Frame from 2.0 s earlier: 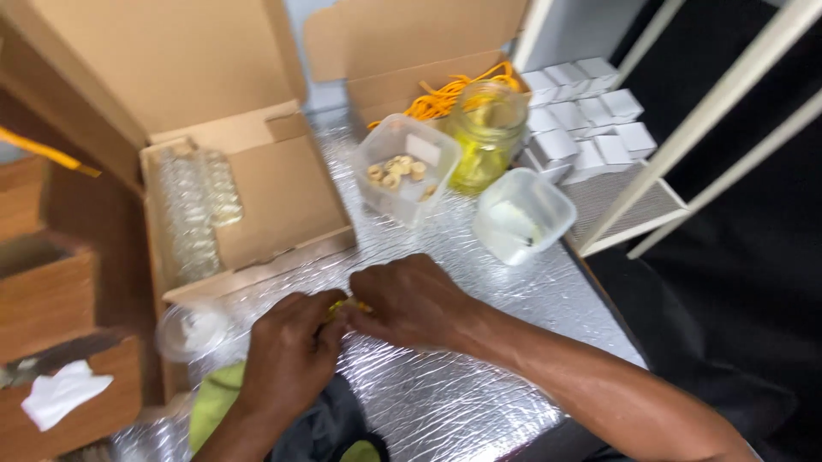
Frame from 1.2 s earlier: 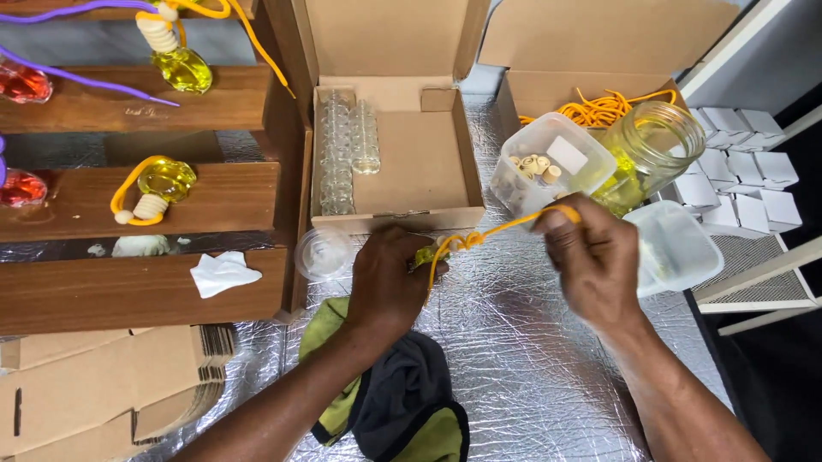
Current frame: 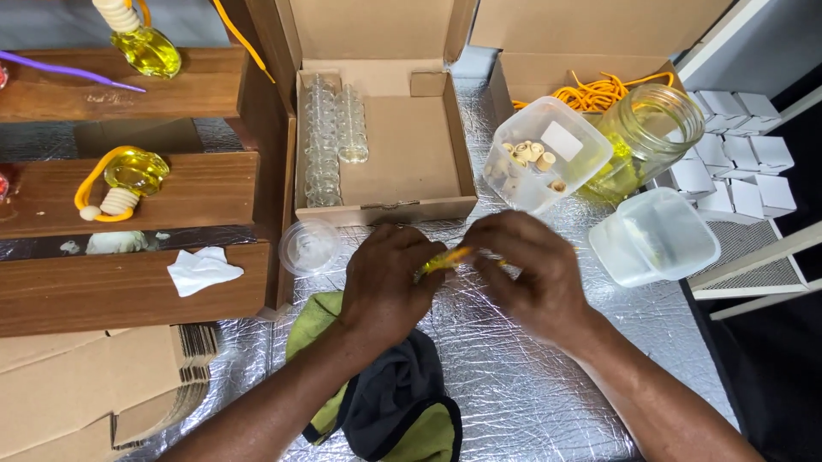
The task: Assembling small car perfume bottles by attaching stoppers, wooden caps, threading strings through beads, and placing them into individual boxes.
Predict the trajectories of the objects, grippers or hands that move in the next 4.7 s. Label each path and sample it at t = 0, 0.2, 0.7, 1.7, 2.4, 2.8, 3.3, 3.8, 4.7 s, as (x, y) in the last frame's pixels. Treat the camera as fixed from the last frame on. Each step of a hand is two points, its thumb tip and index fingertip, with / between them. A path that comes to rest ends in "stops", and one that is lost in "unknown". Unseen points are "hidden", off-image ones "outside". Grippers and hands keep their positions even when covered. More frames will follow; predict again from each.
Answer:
small yellow perfume bottle with wooden cap and orange cord: (434, 264) (427, 242) (434, 244) (435, 244) (439, 246) stops
left hand: (445, 273)/(446, 254) (438, 256)/(430, 237) (441, 254)/(433, 232) (440, 263)/(437, 226) outside/(624, 428) outside (420, 257)/(443, 221) (279, 333)/(266, 291) (169, 369)/(130, 342)
right hand: (469, 251)/(462, 245) (537, 203)/(537, 198) (479, 249)/(463, 230) (549, 187)/(542, 201) (538, 196)/(531, 202) (555, 200)/(547, 185) (530, 224)/(520, 185) (492, 242)/(492, 201) (508, 227)/(496, 198)

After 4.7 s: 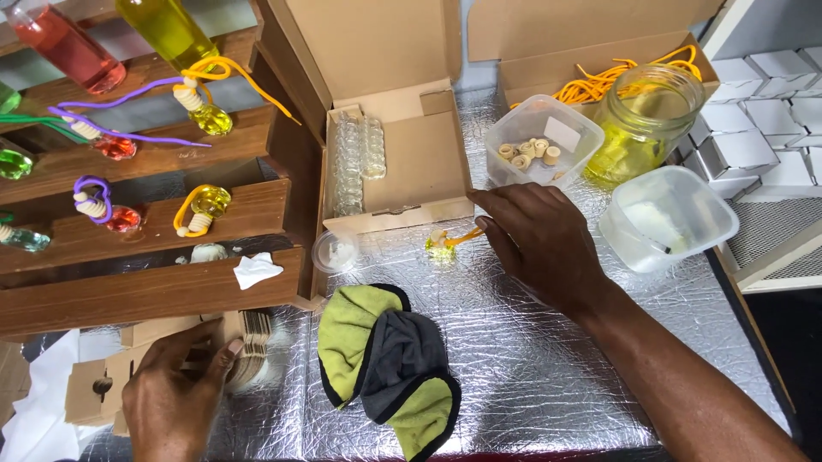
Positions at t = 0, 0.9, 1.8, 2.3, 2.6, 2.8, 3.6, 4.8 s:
small brown and white folding cardboard box: (144, 366) (144, 366) (151, 354) (147, 355) (236, 299) (365, 218) (452, 278) (428, 307)
left hand: (237, 344)/(214, 325) (243, 329)/(216, 321) (245, 319)/(219, 322) (187, 364)/(187, 362) unknown
right hand: (484, 219)/(472, 195) (487, 217)/(472, 199) (485, 219)/(468, 202) (488, 218)/(471, 201) (476, 230)/(456, 215) (496, 251)/(439, 223) (470, 236)/(474, 186) (465, 244)/(453, 227)

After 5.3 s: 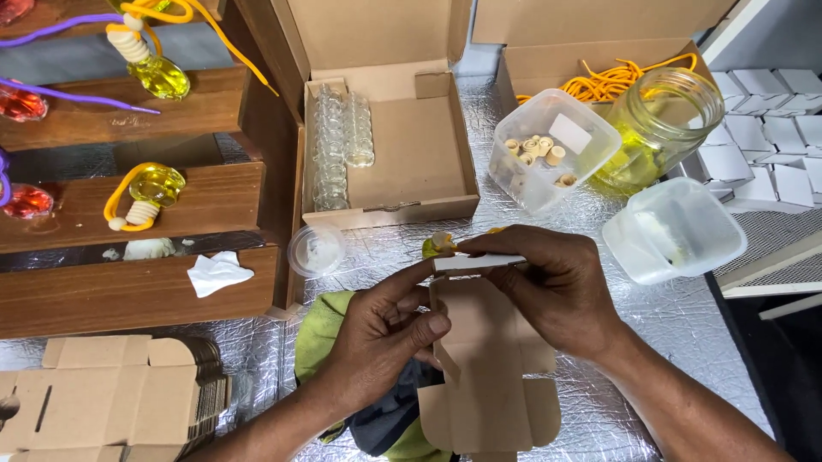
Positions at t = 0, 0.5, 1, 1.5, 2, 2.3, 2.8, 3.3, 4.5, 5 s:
small brown and white folding cardboard box: (488, 349) (477, 323) (473, 332) (472, 346) (475, 345) (478, 347) (474, 343) (475, 339) (487, 347) (493, 371)
left hand: (442, 321)/(439, 260) (409, 280)/(413, 240) (412, 284)/(408, 245) (423, 294)/(424, 249) (427, 295)/(426, 249) (434, 302)/(430, 254) (422, 291)/(425, 254) (420, 285)/(423, 249) (462, 344)/(437, 239) (441, 306)/(459, 267)
right hand: (485, 269)/(467, 247) (503, 230)/(500, 206) (506, 239)/(487, 220) (487, 251)/(465, 238) (475, 257)/(462, 246) (487, 262)/(468, 247) (500, 264)/(472, 238) (475, 308)/(460, 224) (477, 310)/(458, 239) (479, 350)/(436, 272)

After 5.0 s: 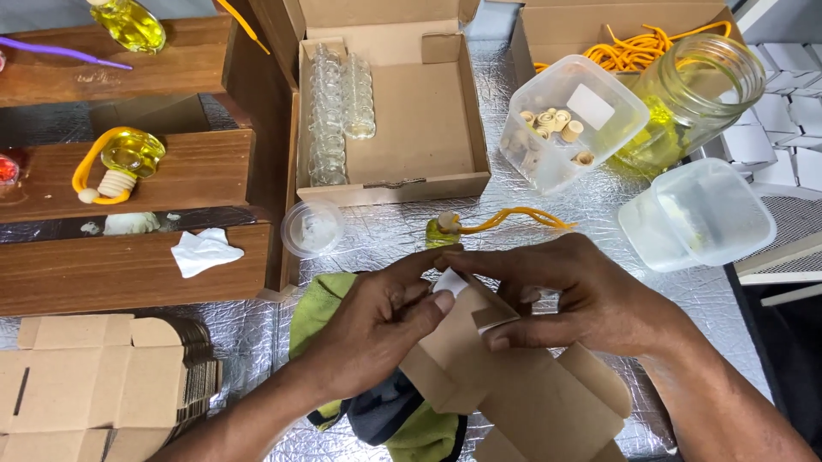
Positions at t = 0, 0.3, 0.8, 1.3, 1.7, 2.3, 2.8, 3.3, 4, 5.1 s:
small yellow perfume bottle with wooden cap and orange cord: (444, 230) (444, 230) (444, 230) (444, 230) (444, 230) (444, 230) (450, 248) (501, 389) (455, 288) (438, 288)
small brown and white folding cardboard box: (503, 366) (488, 304) (415, 236) (428, 227) (443, 236) (385, 196) (416, 208) (445, 243) (463, 277) (458, 294)
left hand: (448, 295)/(468, 253) (398, 257)/(422, 241) (390, 249)/(358, 214) (381, 257)/(365, 211) (397, 259)/(385, 219) (309, 230)/(291, 192) (343, 230)/(335, 193) (390, 249)/(389, 214) (421, 260)/(426, 243) (445, 283)/(434, 245)
right hand: (488, 343)/(444, 258) (550, 203)/(527, 182) (442, 312)/(462, 256) (439, 287)/(445, 228) (445, 307)/(429, 236) (541, 218)/(512, 202) (461, 253)/(470, 249) (513, 378)/(496, 363) (481, 296)/(478, 261) (484, 278)/(458, 217)

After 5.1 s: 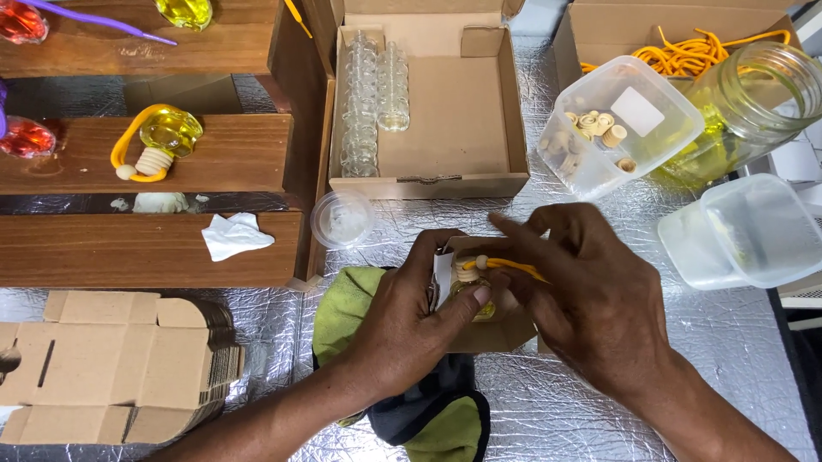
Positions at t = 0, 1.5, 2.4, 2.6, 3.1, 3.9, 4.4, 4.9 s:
small yellow perfume bottle with wooden cap and orange cord: (473, 290) (488, 305) (452, 263) (451, 265) (455, 267) (458, 275) (445, 266) (451, 272)
small brown and white folding cardboard box: (495, 298) (509, 336) (495, 262) (492, 265) (506, 254) (508, 257) (493, 246) (500, 253)
left hand: (483, 286)/(471, 245) (498, 315)/(484, 213) (459, 260)/(448, 226) (460, 264)/(449, 228) (464, 260)/(454, 234) (454, 252)/(447, 236) (437, 240)/(434, 225) (451, 247)/(446, 228)
right hand: (519, 283)/(500, 219) (500, 302)/(485, 271) (522, 254)/(511, 227) (515, 264)/(509, 230) (488, 280)/(481, 263) (501, 276)/(492, 259) (483, 362)/(464, 315) (498, 303)/(473, 275)

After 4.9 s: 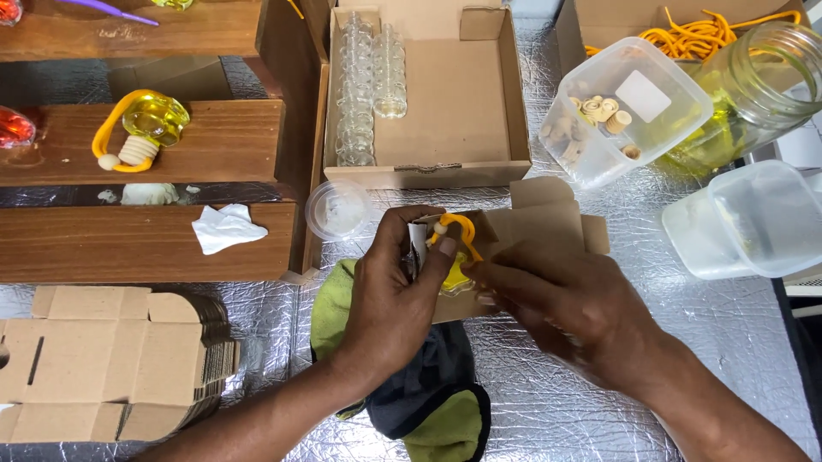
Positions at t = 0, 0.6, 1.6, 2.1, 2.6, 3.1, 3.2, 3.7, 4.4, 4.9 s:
small yellow perfume bottle with wooden cap and orange cord: (451, 264) (456, 270) (451, 266) (443, 260) (443, 260) (452, 265) (452, 265) (439, 249) (446, 259) (446, 257)
small brown and white folding cardboard box: (501, 244) (503, 254) (486, 260) (485, 242) (486, 241) (489, 248) (488, 248) (486, 245) (482, 255) (483, 248)
right hand: (499, 296)/(473, 267) (475, 278)/(480, 246) (534, 251)/(505, 220) (516, 256)/(512, 225) (518, 249)/(516, 246) (486, 274)/(496, 285) (474, 280)/(481, 282) (493, 280)/(524, 250) (490, 291)/(476, 227) (494, 281)/(472, 225)

